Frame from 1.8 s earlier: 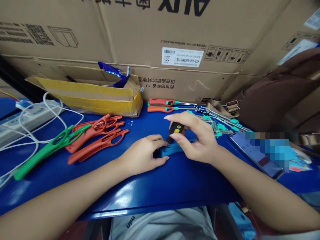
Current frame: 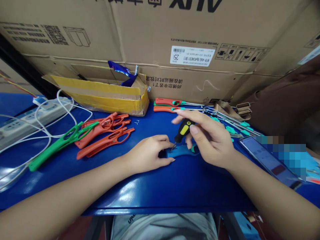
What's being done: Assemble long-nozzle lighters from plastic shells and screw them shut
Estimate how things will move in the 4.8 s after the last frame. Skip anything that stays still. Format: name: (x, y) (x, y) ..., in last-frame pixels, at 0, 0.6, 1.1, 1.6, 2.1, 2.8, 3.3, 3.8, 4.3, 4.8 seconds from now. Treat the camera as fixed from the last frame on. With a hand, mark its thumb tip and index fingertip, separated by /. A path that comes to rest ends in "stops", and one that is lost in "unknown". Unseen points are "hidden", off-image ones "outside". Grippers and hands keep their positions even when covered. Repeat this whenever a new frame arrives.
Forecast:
black and yellow screwdriver: (182, 132) (178, 131) (182, 136) (181, 133) (190, 135) (181, 135) (185, 137) (182, 136) (184, 131) (180, 135)
right hand: (190, 130)/(176, 113) (182, 136)/(175, 118) (178, 141)/(174, 124) (186, 135)/(174, 118) (182, 137)/(178, 124) (181, 140)/(170, 123) (176, 145)/(172, 129) (178, 142)/(169, 125) (184, 138)/(172, 117) (184, 138)/(171, 120)

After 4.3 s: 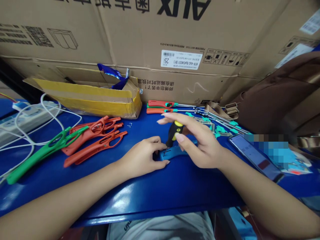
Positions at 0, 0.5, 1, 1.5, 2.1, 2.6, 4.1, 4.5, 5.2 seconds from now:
black and yellow screwdriver: (174, 133) (167, 136) (165, 137) (164, 146) (172, 133) (167, 133) hidden (206, 114) (203, 123)
blue long-nozzle lighter: (176, 151) (176, 151) (175, 151) (171, 154) (174, 152) (175, 151) (176, 152) (174, 154) (170, 136)
left hand: (168, 161)/(170, 153) (167, 161)/(169, 154) (167, 161)/(168, 153) (167, 160)/(172, 151) (167, 161)/(166, 155) (168, 161)/(169, 153) (158, 164)/(163, 155) (169, 166)/(174, 147) (160, 141)/(164, 135)
right hand: (175, 139)/(162, 119) (175, 139)/(161, 123) (172, 140)/(160, 128) (164, 151)/(150, 143) (167, 142)/(164, 124) (172, 140)/(161, 121) (201, 106)/(205, 94) (204, 116)/(200, 112) (205, 130)/(201, 121)

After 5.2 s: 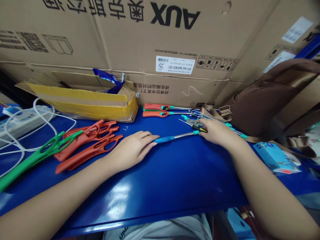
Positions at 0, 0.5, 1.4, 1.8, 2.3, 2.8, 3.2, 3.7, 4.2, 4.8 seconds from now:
blue long-nozzle lighter: (165, 139) (160, 134) (157, 138) (160, 141) (162, 141) (161, 142) (162, 145) (162, 146) (167, 120) (162, 111)
left hand: (156, 144)/(160, 138) (155, 137)/(159, 133) (157, 145)/(158, 138) (159, 148)/(161, 139) (157, 148)/(161, 140) (160, 149)/(161, 141) (161, 151)/(163, 145) (160, 154)/(164, 142) (159, 124)/(161, 119) (157, 113)/(158, 108)
right hand: (200, 132)/(196, 124) (195, 124)/(191, 115) (195, 131)/(193, 131) (185, 140)/(183, 139) (178, 143)/(174, 139) (178, 141)/(173, 139) (178, 143)/(175, 142) (176, 147)/(178, 149) (184, 129)/(181, 117) (174, 145)/(166, 134)

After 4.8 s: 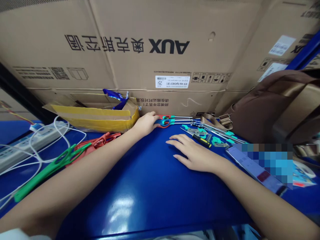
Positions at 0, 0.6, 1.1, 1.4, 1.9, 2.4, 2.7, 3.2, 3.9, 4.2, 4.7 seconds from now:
orange plastic shell half: (96, 164) (96, 164) (96, 164) (96, 164) (90, 167) (140, 155) (160, 157) (163, 158) (168, 145) (166, 159) (162, 173)
orange plastic shell half: hidden hidden hidden hidden hidden (143, 150) (162, 152) (164, 160) (163, 156) (158, 153) (163, 154)
left hand: (158, 124)/(160, 119) (161, 126)/(159, 121) (160, 127)/(159, 121) (159, 138)/(157, 131) (140, 154)/(140, 145) (161, 168)/(169, 153) (157, 160)/(166, 147) (161, 163)/(164, 151) (160, 162)/(160, 143) (160, 158)/(161, 154) (164, 163)/(166, 155)
right hand: (175, 156)/(167, 145) (175, 158)/(165, 148) (175, 158)/(165, 148) (176, 159)/(166, 150) (174, 159)/(166, 152) (175, 160)/(168, 154) (173, 168)/(170, 156) (179, 166)/(178, 162) (184, 138)/(188, 144) (181, 148)/(185, 154) (173, 163)/(184, 165)

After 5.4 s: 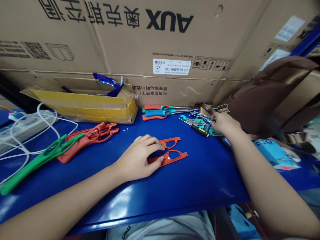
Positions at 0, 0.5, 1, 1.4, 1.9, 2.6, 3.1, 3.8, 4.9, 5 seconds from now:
metal nozzle tube with wires: hidden (216, 118) (211, 107) (187, 124) (174, 137) (181, 147) (183, 153) (183, 153) (179, 150) (180, 151)
left hand: (163, 157)/(166, 152) (162, 159)/(166, 153) (162, 164)/(163, 156) (166, 157)/(165, 145) (158, 132)/(159, 135) (163, 145)/(161, 143) (163, 161)/(163, 147) (158, 160)/(158, 149) (162, 154)/(162, 153) (162, 155)/(162, 154)
right hand: (213, 123)/(211, 119) (213, 122)/(213, 118) (213, 109)/(213, 108) (193, 126)/(193, 125) (178, 140)/(182, 138) (187, 150)/(188, 150) (193, 155)/(193, 155) (189, 153)/(189, 157) (186, 151)/(183, 152) (187, 152)/(187, 153)

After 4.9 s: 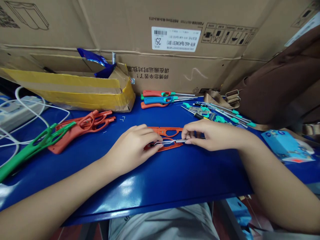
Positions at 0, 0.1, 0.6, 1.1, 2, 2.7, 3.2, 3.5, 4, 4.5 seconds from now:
orange plastic shell half: (165, 145) (164, 145) (164, 146) (163, 147) (163, 146) (158, 148) stops
metal nozzle tube with wires: (181, 141) (181, 142) (182, 141) (182, 142) (182, 144) (175, 146) stops
left hand: (162, 145)/(162, 145) (161, 146)/(162, 145) (162, 149)/(162, 146) (159, 153)/(164, 145) (159, 150)/(167, 143) (152, 150)/(153, 148) (153, 151)/(154, 151) (154, 149)/(153, 151) (152, 151)/(156, 150) (153, 155)/(153, 152)
right hand: (189, 142)/(184, 143) (190, 143)/(189, 145) (190, 140)/(190, 143) (187, 141)/(188, 145) (189, 143)/(189, 147) (173, 149)/(172, 150) (174, 148)/(173, 150) (172, 153)/(173, 151) (171, 149)/(173, 152) (175, 149)/(173, 152)

